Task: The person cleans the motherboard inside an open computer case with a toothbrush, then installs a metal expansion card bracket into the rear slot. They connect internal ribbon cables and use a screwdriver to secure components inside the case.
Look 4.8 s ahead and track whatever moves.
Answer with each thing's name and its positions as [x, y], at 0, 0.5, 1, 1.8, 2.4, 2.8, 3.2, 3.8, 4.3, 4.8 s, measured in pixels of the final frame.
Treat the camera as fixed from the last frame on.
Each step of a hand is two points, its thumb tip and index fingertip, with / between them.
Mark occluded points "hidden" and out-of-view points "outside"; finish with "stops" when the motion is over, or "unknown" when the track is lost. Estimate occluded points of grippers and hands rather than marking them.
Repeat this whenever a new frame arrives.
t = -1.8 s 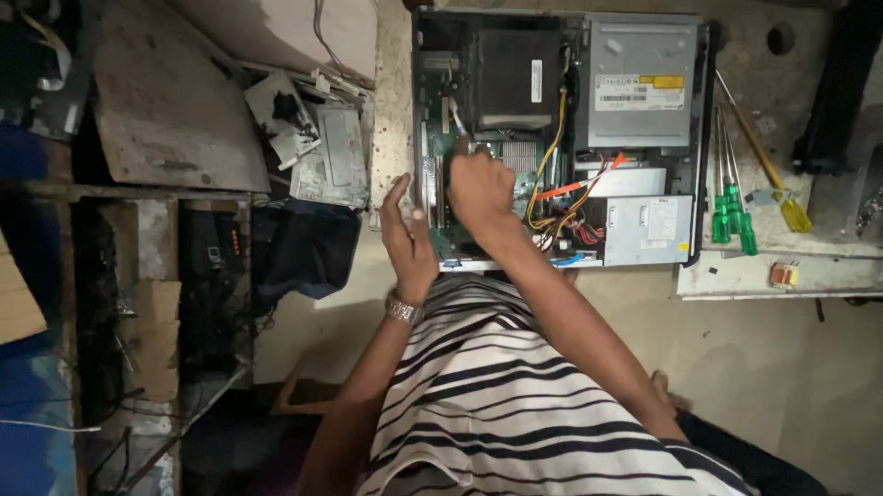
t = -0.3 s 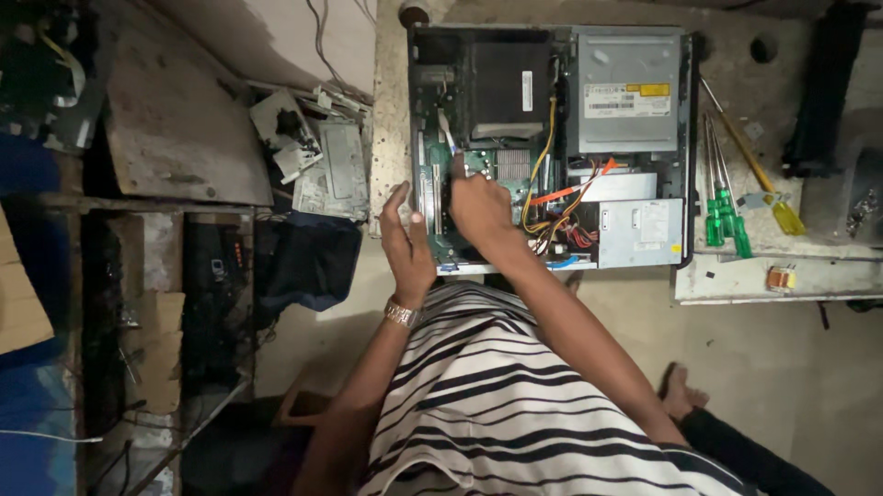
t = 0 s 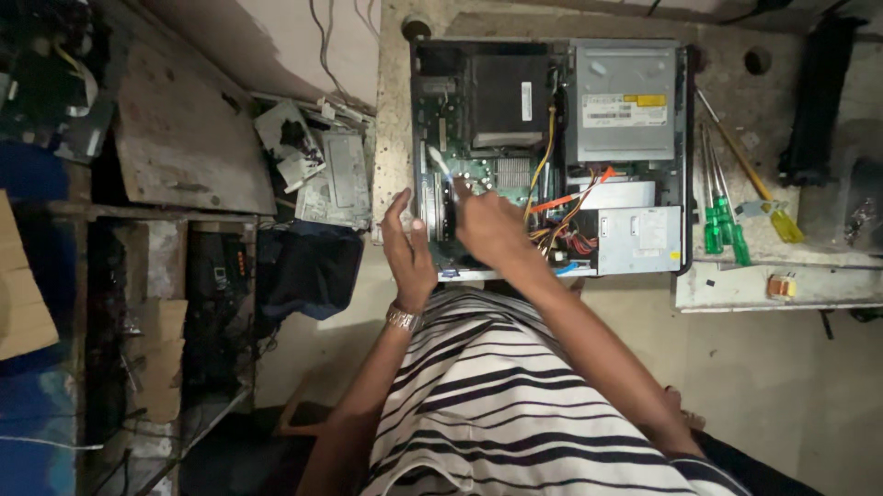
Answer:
white and blue toothbrush: [447, 176] [488, 256] [483, 242] [490, 244] [535, 276] [552, 287] [569, 281] [682, 278] [603, 266] [604, 271]
perforated metal expansion card bracket: [477, 274] [477, 274] [477, 274] [477, 274] [477, 274] [477, 274] [477, 274] [457, 265] [521, 210] [486, 189]
left hand: [418, 220]/[405, 194] [412, 229]/[405, 200] [411, 242]/[402, 211] [419, 258]/[407, 227] [420, 254]/[407, 225] [416, 248]/[406, 220] [415, 238]/[405, 211] [476, 264]/[490, 241] [495, 138]/[472, 119] [469, 130]/[458, 118]
right hand: [467, 225]/[466, 196] [507, 260]/[493, 251] [509, 237]/[495, 236] [525, 243]/[512, 241] [585, 274]/[568, 261] [585, 291]/[572, 272] [596, 303]/[598, 303] [657, 291]/[649, 297] [588, 288]/[584, 295] [596, 294]/[587, 298]

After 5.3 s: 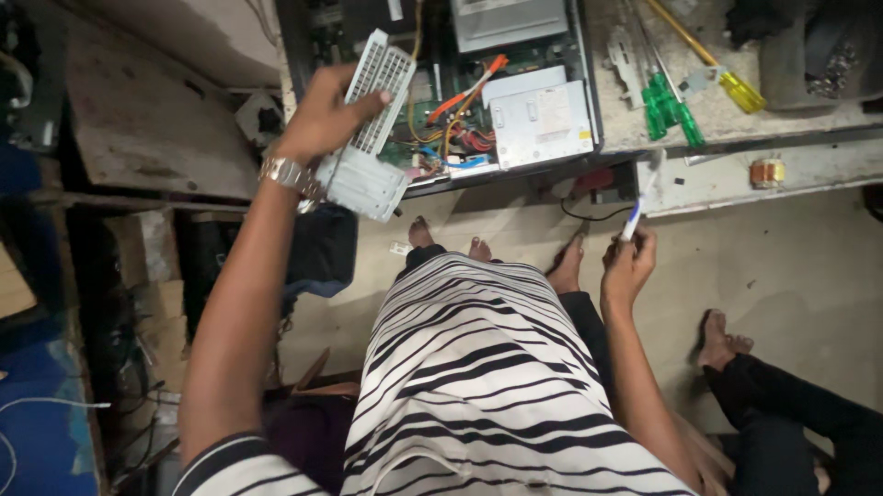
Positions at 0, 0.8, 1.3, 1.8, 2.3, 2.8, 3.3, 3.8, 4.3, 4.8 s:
perforated metal expansion card bracket: [371, 127] [430, 291] [440, 269] [424, 244] [411, 187] [412, 186] [419, 188] [420, 182] [434, 165] [439, 161]
bundle of coloured internal cables: [441, 138] [441, 138] [441, 138] [456, 122] [463, 127] [461, 128] [464, 127] [470, 127] [463, 122] [473, 112]
left hand: [389, 98]/[386, 86] [468, 274]/[465, 256] [437, 273]/[447, 252] [450, 249]/[458, 229] [418, 201]/[427, 184] [413, 199]/[427, 182] [420, 211]/[433, 186] [433, 189]/[440, 172] [451, 174]/[452, 152] [459, 166]/[456, 151]
right hand: [625, 236]/[627, 231] [478, 262]/[465, 238] [480, 215]/[480, 192] [451, 114]/[454, 104] [453, 98]/[461, 92] [451, 104]/[462, 95] [452, 102]/[467, 92] [460, 101]/[479, 91] [461, 128]/[460, 108] [491, 157]/[493, 139]

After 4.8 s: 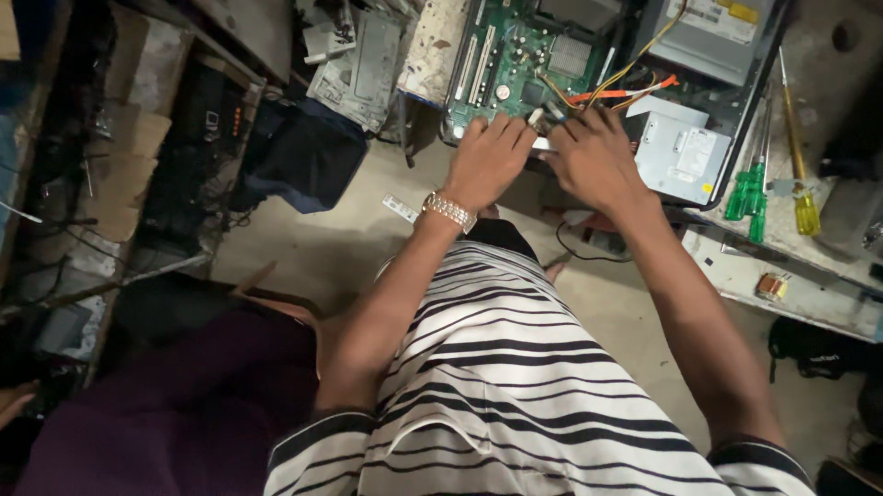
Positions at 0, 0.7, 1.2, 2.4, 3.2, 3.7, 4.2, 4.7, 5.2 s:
perforated metal expansion card bracket: [533, 142] [541, 146] [535, 142] [505, 150] [499, 146] [549, 114] [617, 43] [583, 69] [587, 56]
open desktop computer case: [614, 76] [614, 76] [614, 76] [614, 76] [593, 66] [653, 58] [713, 49] stops
bundle of coloured internal cables: [568, 110] [574, 107] [579, 102] [573, 110] outside stops
left hand: [520, 152]/[526, 137] [523, 158]/[539, 138] [515, 150]/[529, 135] [483, 156]/[492, 144] [478, 147]/[488, 135] [542, 124]/[555, 85] [619, 61]/[639, 10] [577, 84]/[601, 37] [588, 71]/[617, 19]
right hand: [549, 159]/[561, 144] [551, 163]/[566, 149] [540, 163]/[554, 135] [537, 88]/[554, 61] [546, 168]/[549, 164] [616, 184]/[616, 188] [653, 162]/[652, 163] [652, 158]/[650, 159] [656, 162]/[657, 167]

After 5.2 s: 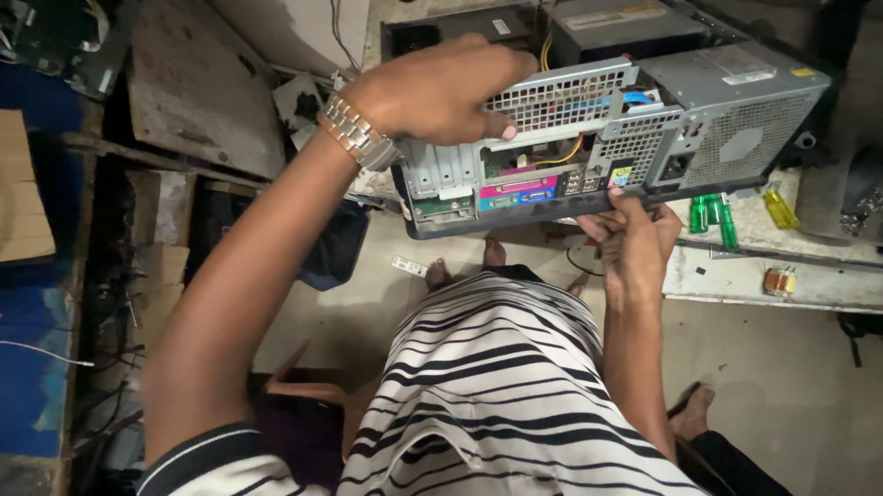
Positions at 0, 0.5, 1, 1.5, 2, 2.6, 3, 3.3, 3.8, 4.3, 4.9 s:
perforated metal expansion card bracket: [508, 124] [522, 133] [520, 137] [524, 143] [525, 125] [529, 148] [527, 147] [523, 168] [516, 165] [513, 164] [512, 183]
left hand: [511, 137]/[526, 87] [524, 149]/[545, 86] [516, 149]/[526, 101] [528, 155]/[544, 105] [518, 130]/[519, 82] [520, 159]/[531, 110] [521, 153]/[527, 109] [515, 175]/[531, 129] [510, 170]/[528, 124] [506, 170]/[515, 128] [502, 188]/[523, 145]
right hand: [618, 187]/[621, 190] [621, 187]/[622, 190] [625, 192]/[625, 193] [623, 198]/[624, 198] [624, 202]/[626, 201] [632, 200]/[630, 198] [631, 198]/[630, 201] [629, 197]/[626, 199] [624, 198]/[624, 198] [626, 198]/[625, 201] [625, 205]/[623, 210]

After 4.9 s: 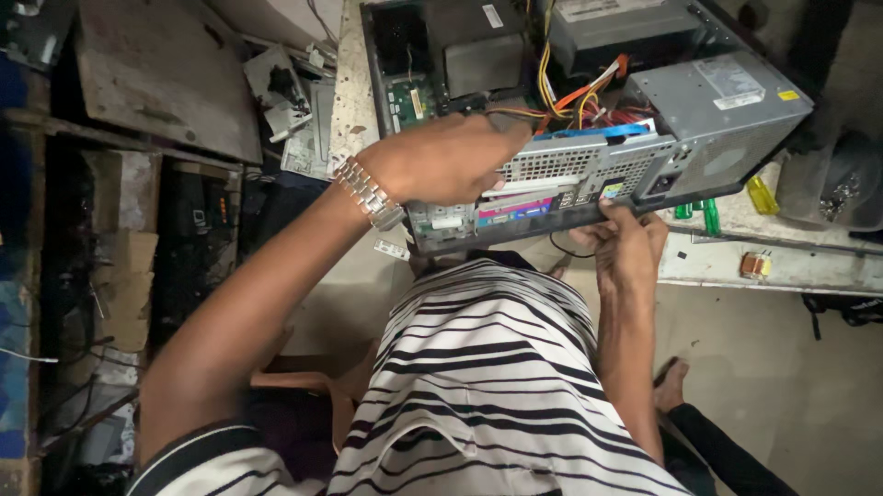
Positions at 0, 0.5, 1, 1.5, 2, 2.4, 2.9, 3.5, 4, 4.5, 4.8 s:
perforated metal expansion card bracket: [499, 176] [488, 166] [455, 174] [455, 174] [457, 174] [461, 170] [467, 139] [461, 143] [463, 119] [463, 122] [460, 136]
open desktop computer case: [573, 113] [573, 113] [553, 123] [543, 123] [560, 112] [553, 109] [549, 111] stops
left hand: [491, 185]/[513, 140] [484, 162]/[498, 129] [464, 275]/[464, 272] [475, 237]/[477, 215] [493, 235]/[501, 230] [491, 230]/[500, 215] [488, 231]/[495, 212] [487, 229]/[494, 217] [486, 226]/[497, 213] stops
right hand: [610, 200]/[608, 205] [596, 209]/[600, 203] [578, 231]/[578, 227] [591, 332]/[583, 293] [468, 185]/[459, 145] [465, 184]/[445, 134] [475, 153]/[463, 108] [472, 155]/[454, 107] [483, 142]/[470, 101] [475, 141]/[465, 97] [473, 153]/[460, 104]

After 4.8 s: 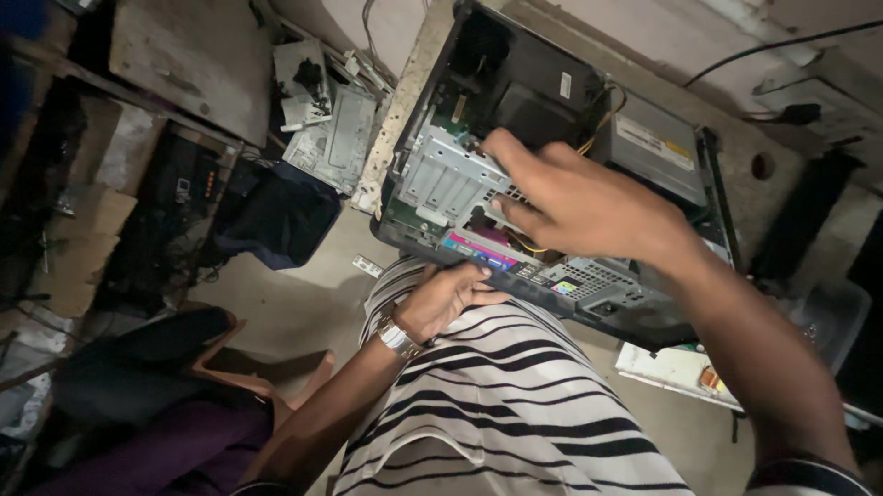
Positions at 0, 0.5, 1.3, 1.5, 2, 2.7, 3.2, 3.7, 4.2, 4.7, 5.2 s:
perforated metal expansion card bracket: [486, 187] [504, 161] [491, 174] [489, 180] [490, 193] [482, 210] [485, 188] [474, 202] [482, 195] [482, 214] [471, 207]
right hand: [498, 209]/[497, 160] [515, 191]/[520, 145] [505, 198]/[509, 151] [498, 203]/[502, 159] [500, 218]/[496, 172] [487, 221]/[484, 179] [492, 209]/[482, 160] [476, 214]/[472, 172] [495, 220]/[485, 172] [490, 230]/[482, 188] [481, 230]/[456, 176]

